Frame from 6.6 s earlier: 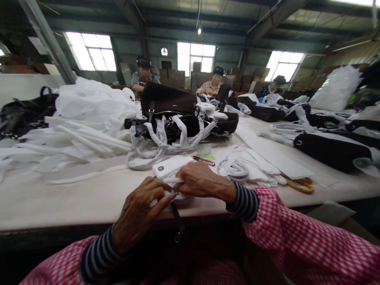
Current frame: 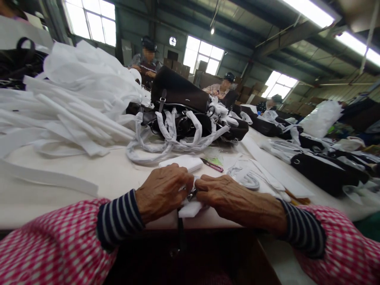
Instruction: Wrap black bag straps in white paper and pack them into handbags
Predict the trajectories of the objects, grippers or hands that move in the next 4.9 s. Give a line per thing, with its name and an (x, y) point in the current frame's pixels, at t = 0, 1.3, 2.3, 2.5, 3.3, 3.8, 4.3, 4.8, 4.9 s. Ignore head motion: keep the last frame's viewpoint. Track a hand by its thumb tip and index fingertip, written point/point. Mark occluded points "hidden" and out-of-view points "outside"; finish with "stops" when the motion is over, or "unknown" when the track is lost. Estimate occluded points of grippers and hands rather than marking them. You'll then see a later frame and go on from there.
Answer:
coiled black strap wrapped in white paper: (190, 198) (198, 198) (196, 193) (196, 194) (197, 193) stops
left hand: (185, 189)/(188, 189) (194, 194)/(188, 193) (190, 200)/(192, 203) (190, 198)/(192, 200) (194, 195)/(189, 200) (198, 193)/(191, 193) (195, 199)/(190, 196) (197, 192)/(191, 195) (197, 193)/(190, 197)
right hand: (209, 201)/(202, 210) (209, 193)/(208, 203) (208, 195)/(207, 205) (207, 197)/(206, 209) (208, 196)/(207, 209) (209, 194)/(204, 207) (213, 198)/(202, 206) (211, 203)/(208, 209) (209, 201)/(209, 208)

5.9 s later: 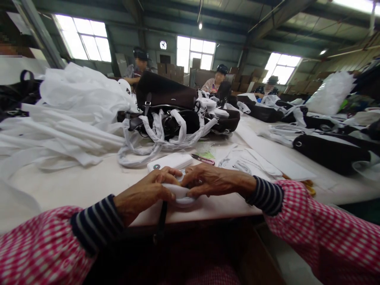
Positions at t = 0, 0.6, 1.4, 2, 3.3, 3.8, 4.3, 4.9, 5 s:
short white paper sleeve: (177, 191) (177, 190) (180, 188) (182, 182) (182, 181) (183, 179) (183, 182) (184, 186) (184, 185)
left hand: (179, 197)/(184, 192) (185, 196)/(190, 196) (173, 187)/(180, 189) (175, 185)/(180, 190) (183, 185)/(184, 179) (175, 183)/(178, 188) (179, 185)/(181, 182) stops
right hand: (187, 195)/(187, 198) (187, 196)/(193, 195) (183, 191)/(181, 193) (188, 189)/(188, 193) (187, 190)/(185, 192) (186, 191)/(183, 190) (188, 190)/(183, 180) stops

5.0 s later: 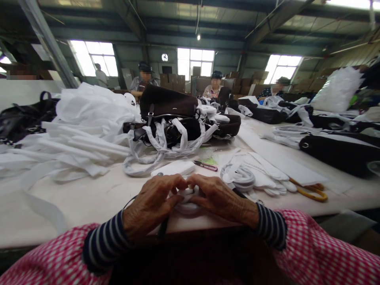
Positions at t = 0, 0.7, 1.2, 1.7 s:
left hand: (180, 193)/(185, 188) (182, 194)/(179, 186) (179, 195)/(176, 184) (176, 195)/(177, 190)
right hand: (189, 198)/(186, 189) (192, 197)/(179, 188) (188, 200)/(174, 195) (189, 204)/(179, 202)

